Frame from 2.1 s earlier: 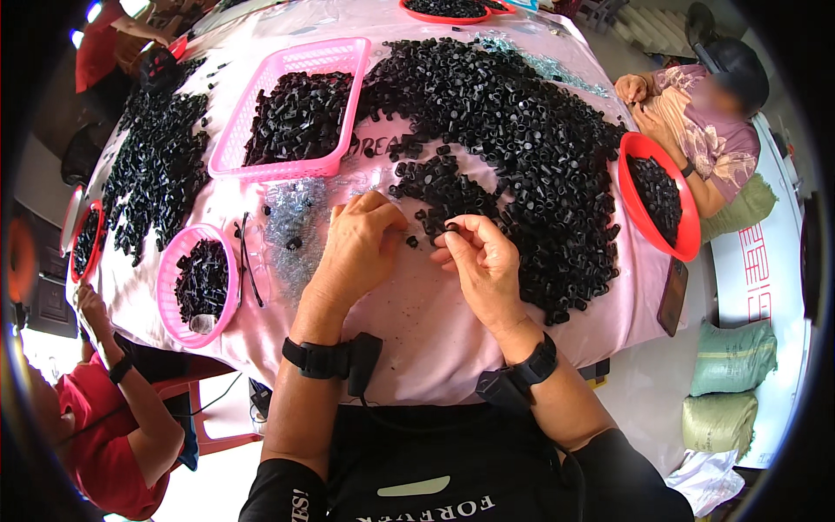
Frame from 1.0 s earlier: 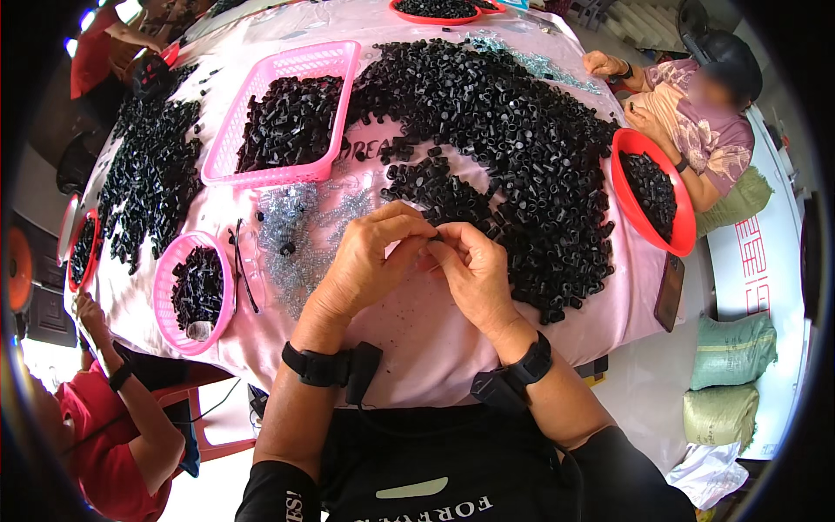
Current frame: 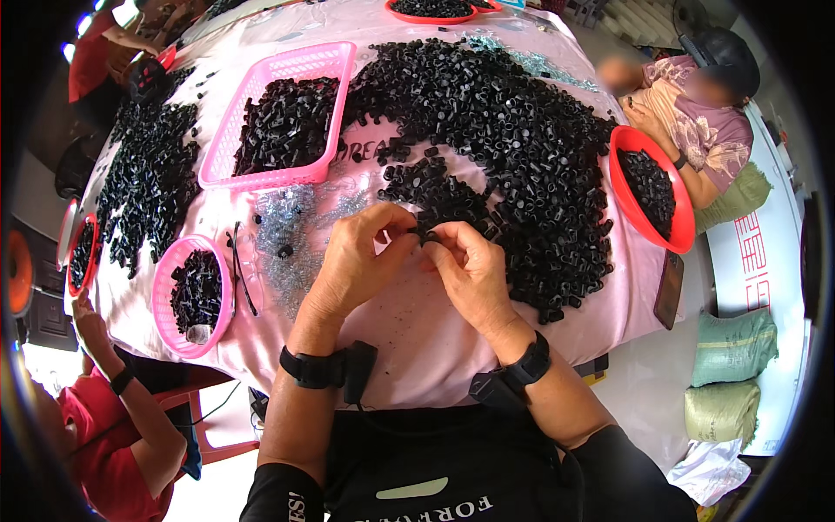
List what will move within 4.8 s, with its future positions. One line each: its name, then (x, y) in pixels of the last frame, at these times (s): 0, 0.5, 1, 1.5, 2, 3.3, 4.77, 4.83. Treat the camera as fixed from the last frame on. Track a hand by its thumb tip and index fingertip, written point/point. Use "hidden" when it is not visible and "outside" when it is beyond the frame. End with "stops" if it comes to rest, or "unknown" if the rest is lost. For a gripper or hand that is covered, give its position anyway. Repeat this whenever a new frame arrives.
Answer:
small black plastic cap: (429, 236) (430, 236) (433, 229) (434, 231) (433, 231) (440, 235) (367, 194) (361, 195)
small black plastic clip piece: (414, 231) (426, 229) (430, 226) hidden hidden hidden hidden hidden
left hand: (407, 242)/(407, 227) (416, 233)/(420, 222) (418, 233)/(421, 221) (433, 256)/(436, 220) (432, 260)/(434, 216) (432, 258)/(440, 222) (377, 217)/(384, 211) (357, 213)/(359, 208)
right hand: (428, 244)/(429, 236) (426, 245)/(423, 240) (433, 238)/(423, 235) (437, 233)/(425, 236) (433, 234)/(425, 249) (439, 235)/(428, 257) (452, 224)/(440, 221) (453, 224)/(441, 220)

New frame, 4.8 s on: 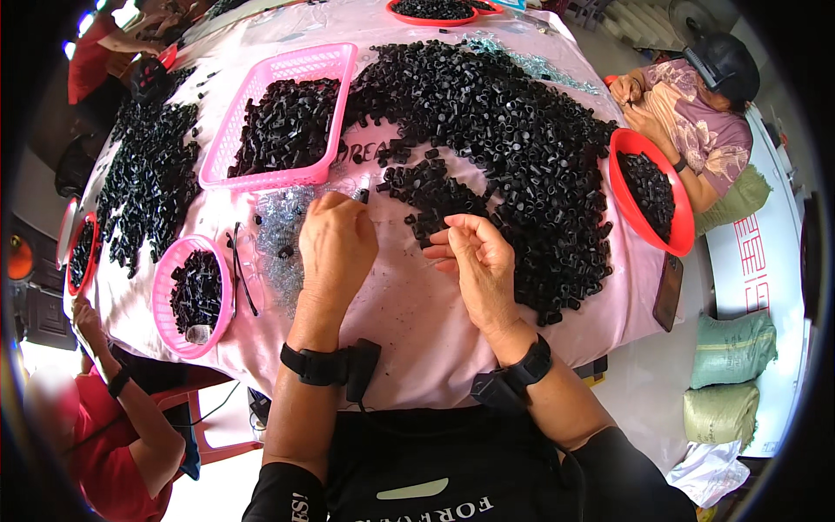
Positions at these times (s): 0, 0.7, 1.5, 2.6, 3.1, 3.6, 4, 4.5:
left hand: (359, 214)/(361, 209) (389, 220)/(399, 207) (393, 227)/(412, 204) (357, 196)/(353, 193) (348, 241)/(354, 232) (378, 226)/(381, 212) (406, 238)/(410, 225) (409, 231)/(415, 223)
right hand: (454, 226)/(443, 221) (444, 233)/(440, 225) (441, 233)/(438, 227) (441, 235)/(433, 220) (442, 233)/(434, 217) (435, 237)/(428, 226) (429, 245)/(422, 233) (428, 246)/(423, 231)

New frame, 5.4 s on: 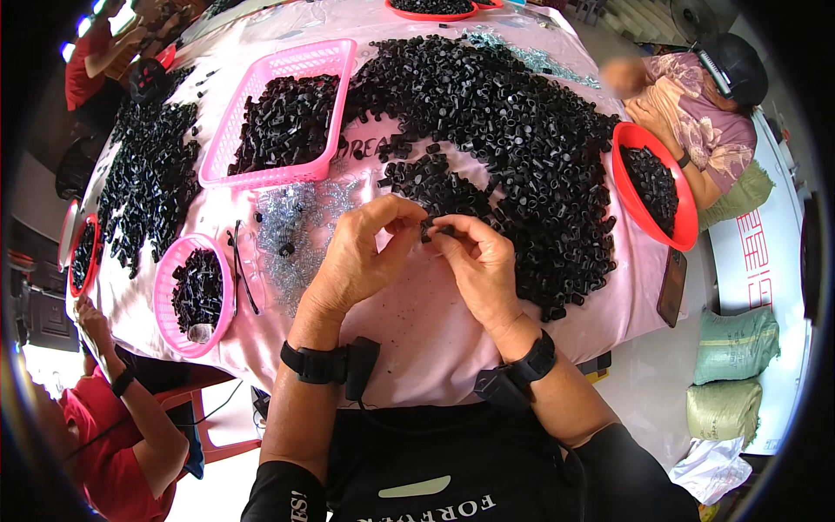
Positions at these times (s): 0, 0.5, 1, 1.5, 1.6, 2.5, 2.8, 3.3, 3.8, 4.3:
small black plastic clip piece: hidden hidden hidden hidden hidden (404, 218) (429, 222) hidden hidden hidden
left hand: (411, 231)/(421, 222) (419, 233)/(425, 224) (418, 237)/(427, 226) (415, 236)/(428, 225) (406, 225)/(418, 213) (397, 226)/(403, 214) (419, 228)/(422, 217) (432, 250)/(438, 217) (434, 255)/(439, 210) (438, 260)/(441, 219)
right hand: (432, 236)/(434, 222) (424, 249)/(430, 237) (427, 245)/(430, 235) (429, 245)/(425, 237) (435, 237)/(431, 228) (436, 234)/(429, 230) (431, 239)/(424, 237) (438, 232)/(428, 238) (434, 231)/(428, 243) (440, 230)/(438, 252)

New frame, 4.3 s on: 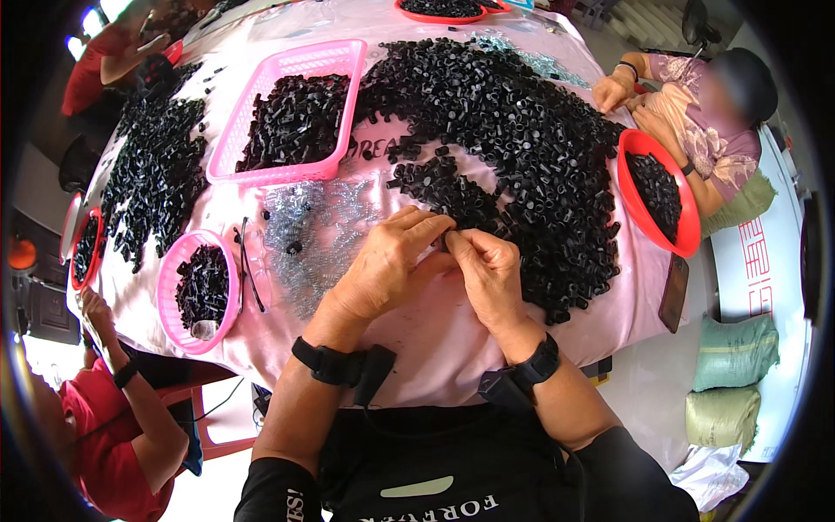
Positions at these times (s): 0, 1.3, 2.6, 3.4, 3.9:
left hand: (446, 262)/(450, 222) (334, 149)/(315, 129) (356, 205)/(356, 197) (378, 209)/(380, 198) (423, 231)/(430, 218)
right hand: (449, 233)/(446, 255) (485, 216)/(470, 218) (459, 226)/(455, 232) (444, 237)/(441, 229) (440, 244)/(437, 233)

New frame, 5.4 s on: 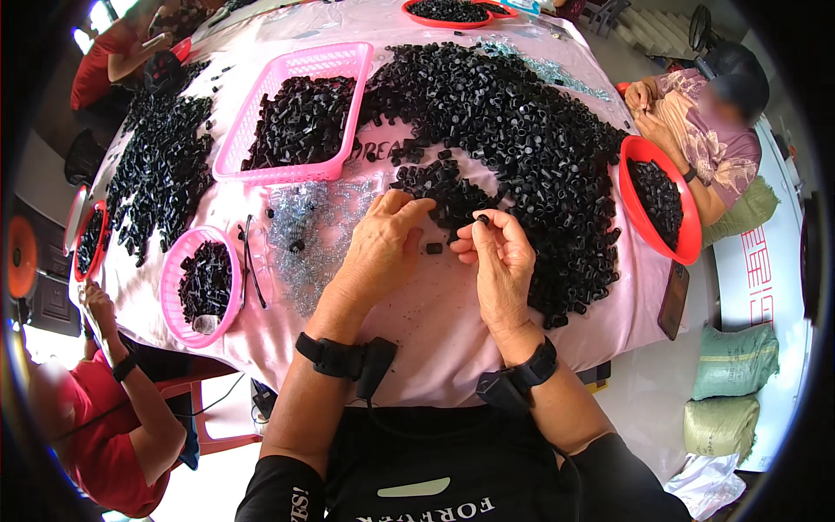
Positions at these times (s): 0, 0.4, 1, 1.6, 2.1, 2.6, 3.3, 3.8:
small black plastic cap: (483, 219) (484, 219) (463, 228) (473, 224) (469, 226) (465, 226) (458, 228) (451, 227)
small black plastic clip piece: hidden (426, 223) (426, 223) (426, 223) (426, 223) (426, 223) (422, 220) (449, 223)
left hand: (411, 227)/(428, 206) (396, 219)/(417, 199) (389, 214)/(407, 194) (395, 216)/(419, 185) (390, 211)/(411, 182) (400, 213)/(407, 200) (403, 221)/(410, 208) (438, 229)/(447, 214)
right hand: (478, 221)/(472, 215) (483, 219)/(473, 217) (462, 227)/(453, 226) (475, 222)/(465, 223) (471, 225)/(461, 226) (465, 227)/(458, 223) (454, 234)/(448, 224) (447, 239)/(440, 235)

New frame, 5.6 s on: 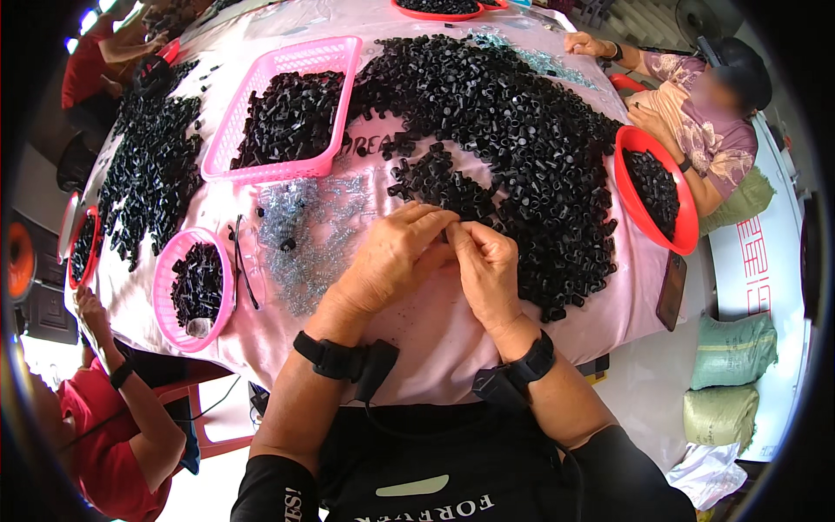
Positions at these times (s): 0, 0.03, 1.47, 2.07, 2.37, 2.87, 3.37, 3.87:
small metal spring: hidden hidden hidden hidden hidden (424, 231) (434, 225) (435, 217)
left hand: (444, 250)/(453, 211) (446, 251)/(455, 211) (411, 216)/(422, 202) (340, 191)/(343, 184) (360, 216)/(363, 209) (416, 219)/(423, 211) (415, 224)/(425, 214) (422, 224)/(430, 211)
right hand: (450, 224)/(445, 244) (452, 223)/(446, 244) (446, 226)/(444, 218) (442, 235)/(439, 214) (443, 232)/(442, 209) (438, 237)/(433, 220) (446, 226)/(443, 221) (442, 230)/(439, 223)

